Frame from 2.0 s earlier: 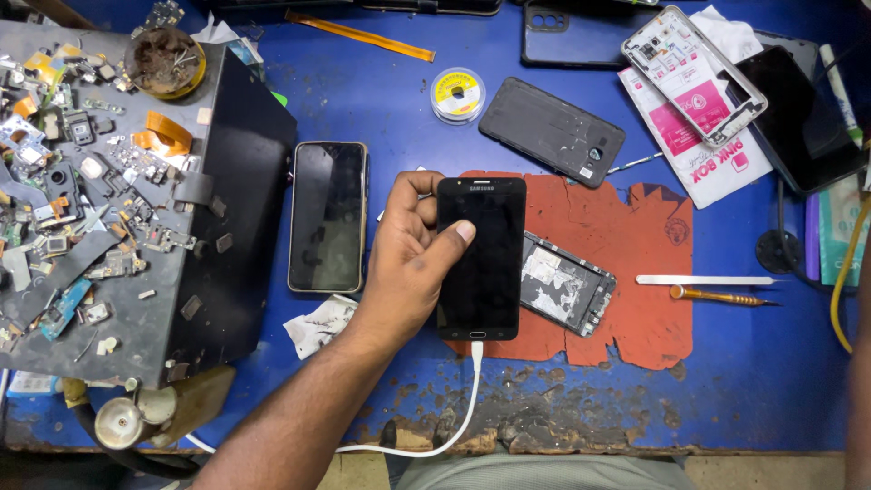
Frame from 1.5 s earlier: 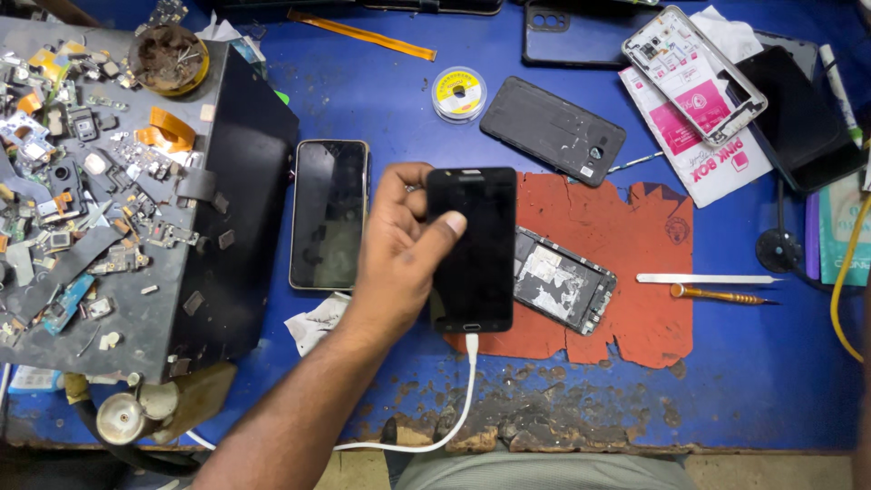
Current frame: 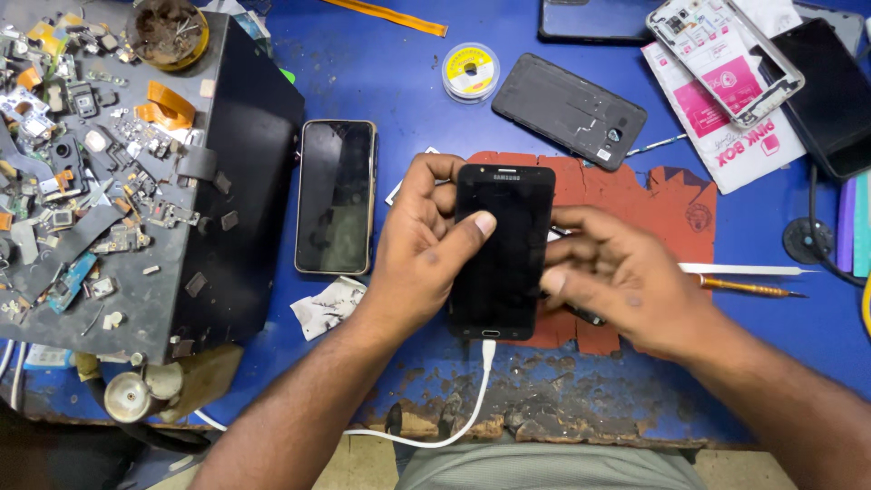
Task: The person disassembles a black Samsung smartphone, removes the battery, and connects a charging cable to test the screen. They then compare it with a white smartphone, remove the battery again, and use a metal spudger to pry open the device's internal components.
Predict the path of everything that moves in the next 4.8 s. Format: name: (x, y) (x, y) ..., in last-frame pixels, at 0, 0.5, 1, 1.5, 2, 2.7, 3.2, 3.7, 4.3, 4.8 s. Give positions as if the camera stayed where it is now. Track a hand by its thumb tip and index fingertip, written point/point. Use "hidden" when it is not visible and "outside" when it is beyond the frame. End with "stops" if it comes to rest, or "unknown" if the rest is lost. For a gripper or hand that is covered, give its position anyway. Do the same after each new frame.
black Samsung smartphone: (499, 252) (487, 243) (491, 246) (493, 248) (489, 246) (466, 227) stops
left hand: (485, 217)/(472, 175) (472, 210)/(450, 170) (475, 214)/(457, 172) (476, 216)/(459, 174) (473, 214)/(456, 175) (452, 192)/(431, 156) stops
right hand: (549, 280)/(530, 227) (494, 322)/(483, 248) (494, 322)/(489, 250) (499, 317)/(489, 251) (505, 313)/(492, 248) (583, 299)/(575, 285) (613, 281)/(691, 240) (602, 231)/(628, 188) (627, 212)/(644, 185) (602, 234)/(622, 212)

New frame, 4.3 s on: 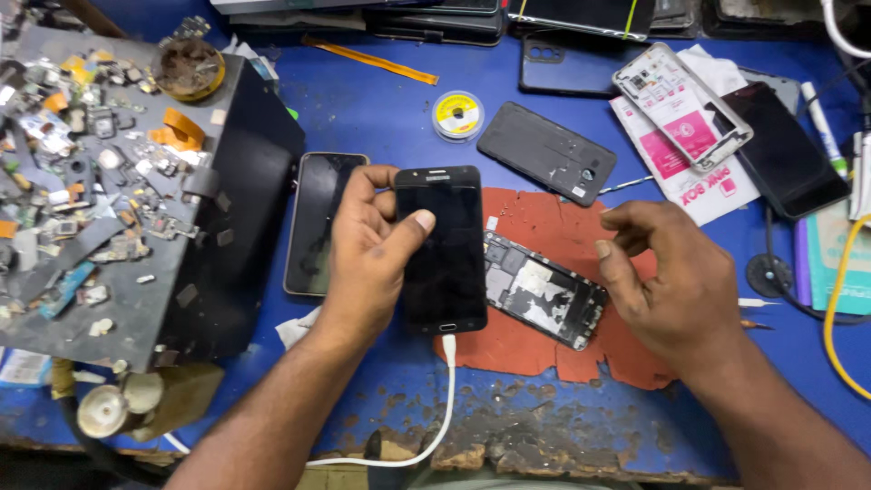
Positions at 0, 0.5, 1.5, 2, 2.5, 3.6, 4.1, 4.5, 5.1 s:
black Samsung smartphone: (442, 250) (443, 252) (434, 245) (365, 222) (376, 226) (399, 233) (407, 238) stops
gold Samsung phone screen assembly: (539, 290) (539, 290) (539, 290) (534, 292) (539, 295) (570, 260) (594, 255) (593, 252) (549, 311)
white charging cable: (412, 461) (417, 460) (403, 469) (395, 454) (398, 457) (397, 466) (401, 468) (400, 467) (395, 473)
left hand: (429, 215)/(409, 182) (428, 217)/(409, 184) (420, 207)/(405, 173) (356, 186)/(342, 160) (364, 191)/(355, 167) (391, 196)/(385, 165) (397, 204)/(392, 174) (403, 203)/(397, 171) (400, 196)/(394, 169)
right hand: (595, 240)/(610, 216) (575, 262)/(592, 242) (555, 296)/(569, 235) (560, 291)/(561, 242) (543, 321)/(544, 250) (590, 264)/(583, 224) (603, 260)/(602, 202) (605, 257)/(606, 202) (556, 301)/(543, 248)

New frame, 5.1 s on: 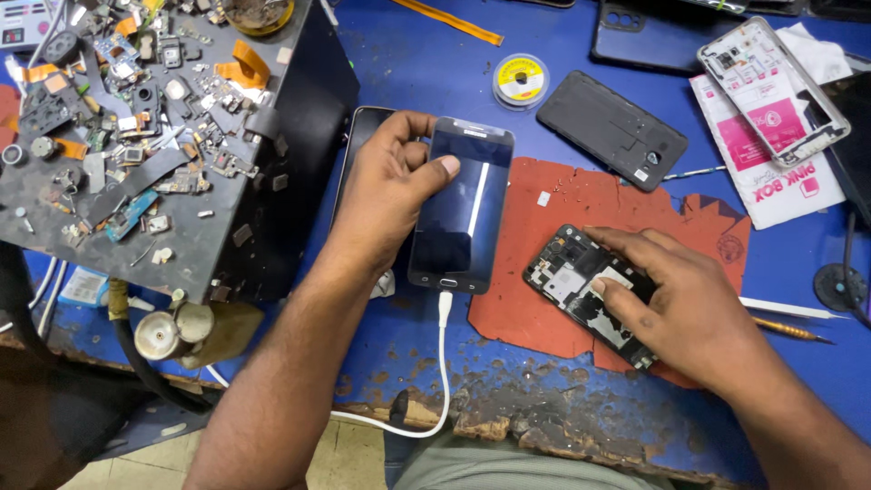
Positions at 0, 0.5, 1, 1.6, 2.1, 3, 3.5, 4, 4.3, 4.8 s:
black Samsung smartphone: (460, 206) (460, 210) (457, 210) (456, 209) (456, 209) (455, 210) (455, 210) (457, 209) (479, 223) (490, 231)
gold Samsung phone screen assembly: (600, 297) (597, 291) (657, 250) (731, 208) (729, 207) (729, 207) (734, 207) (724, 204) (619, 230) (576, 246)
left hand: (453, 162)/(450, 133) (454, 164)/(454, 134) (449, 165)/(445, 134) (449, 163)/(445, 131) (448, 163)/(446, 131) (448, 164)/(445, 134) (448, 164)/(447, 133) (450, 164)/(447, 133) (471, 179)/(466, 147) (481, 187)/(477, 154)
right hand: (600, 288)/(594, 233) (578, 307)/(590, 231) (691, 258)/(636, 190) (829, 193)/(712, 154) (827, 194)/(705, 154) (837, 194)/(708, 153) (836, 191)/(713, 148) (826, 189)/(704, 147) (699, 208)/(613, 182) (669, 216)/(561, 213)

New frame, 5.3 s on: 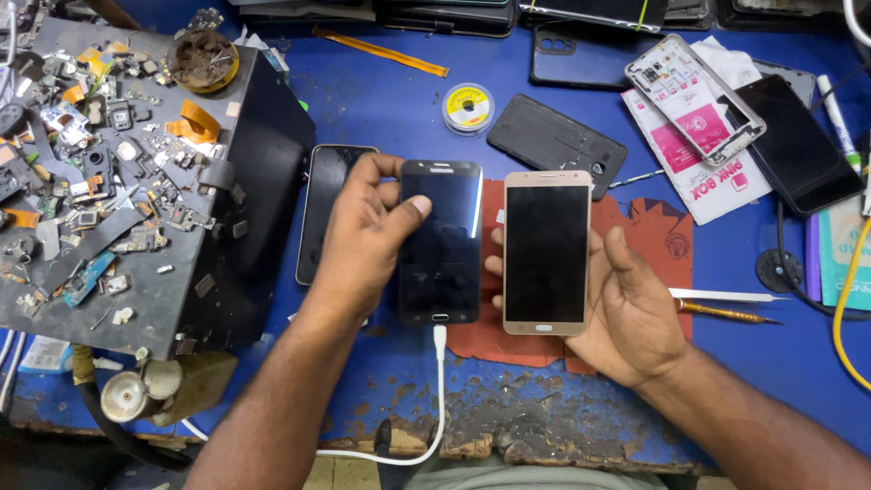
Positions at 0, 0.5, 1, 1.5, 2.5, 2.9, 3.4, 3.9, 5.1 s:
black Samsung smartphone: (440, 242) (423, 232) (422, 244) stops
gold Samsung phone screen assembly: (547, 253) (841, 398) hidden hidden hidden hidden hidden hidden hidden
white charging cable: (412, 461) (411, 458) (420, 476) (421, 478) (425, 479) (430, 474) (419, 477) (421, 478) (429, 474)
left hand: (425, 202)/(413, 172) (408, 191)/(398, 163) (407, 204)/(395, 175) stops
right hand: (622, 224)/(523, 211) (840, 353)/(751, 308) (758, 465)/(760, 436) (719, 369)/(716, 351) (723, 367)/(724, 351) (671, 395)/(674, 376) (702, 386)/(711, 371) (706, 338)/(714, 318) (705, 398)/(707, 382)

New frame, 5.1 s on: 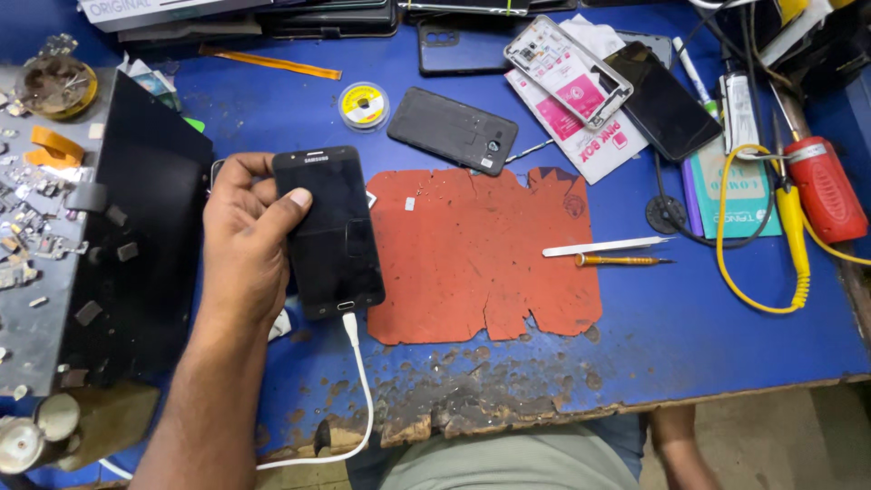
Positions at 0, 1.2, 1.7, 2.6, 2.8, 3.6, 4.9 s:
black Samsung smartphone: (329, 233) (333, 238) (333, 237) (344, 234) (342, 231) (334, 218) (346, 226)
white charging cable: (355, 452) (357, 453) (357, 456) (353, 451) (348, 450) (358, 357) (362, 351)
left hand: (304, 193)/(286, 165) (307, 201)/(288, 167) (307, 198)/(291, 169) (322, 195)/(307, 168) (318, 193)/(303, 166) (313, 180)/(300, 156) (325, 191)/(315, 166)
right hand: (632, 342)/(634, 327) (600, 357)/(606, 339) (647, 271)/(651, 257) (638, 362)/(658, 342) (665, 362)/(658, 351) (527, 36)/(440, 47) (539, 45)/(449, 53)

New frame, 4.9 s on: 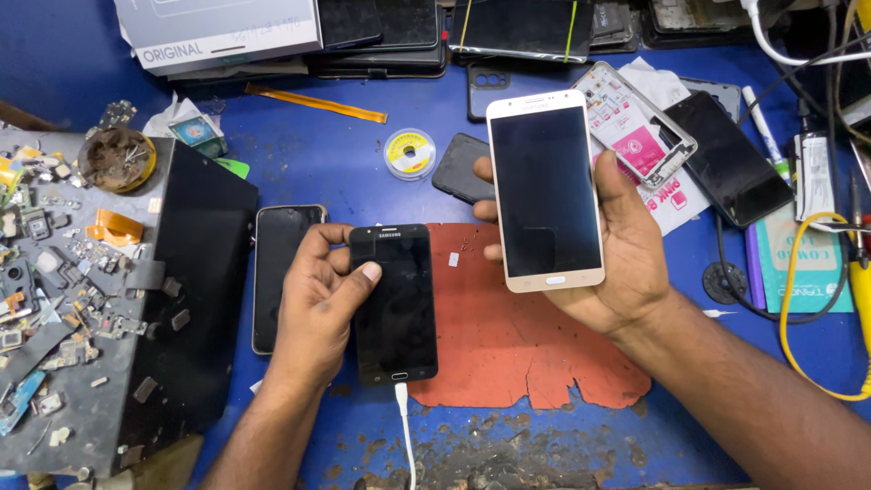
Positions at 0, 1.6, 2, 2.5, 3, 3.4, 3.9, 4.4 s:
gold Samsung phone screen assembly: (546, 192) (584, 175) (587, 170) (581, 170) (575, 173) stops
right hand: (617, 148)/(513, 138) (722, 115)/(545, 106) (720, 116)/(544, 97) (707, 118)/(540, 103) (705, 118)/(538, 105) (704, 112)/(543, 98) (699, 113)/(543, 107) (694, 114)/(540, 106)

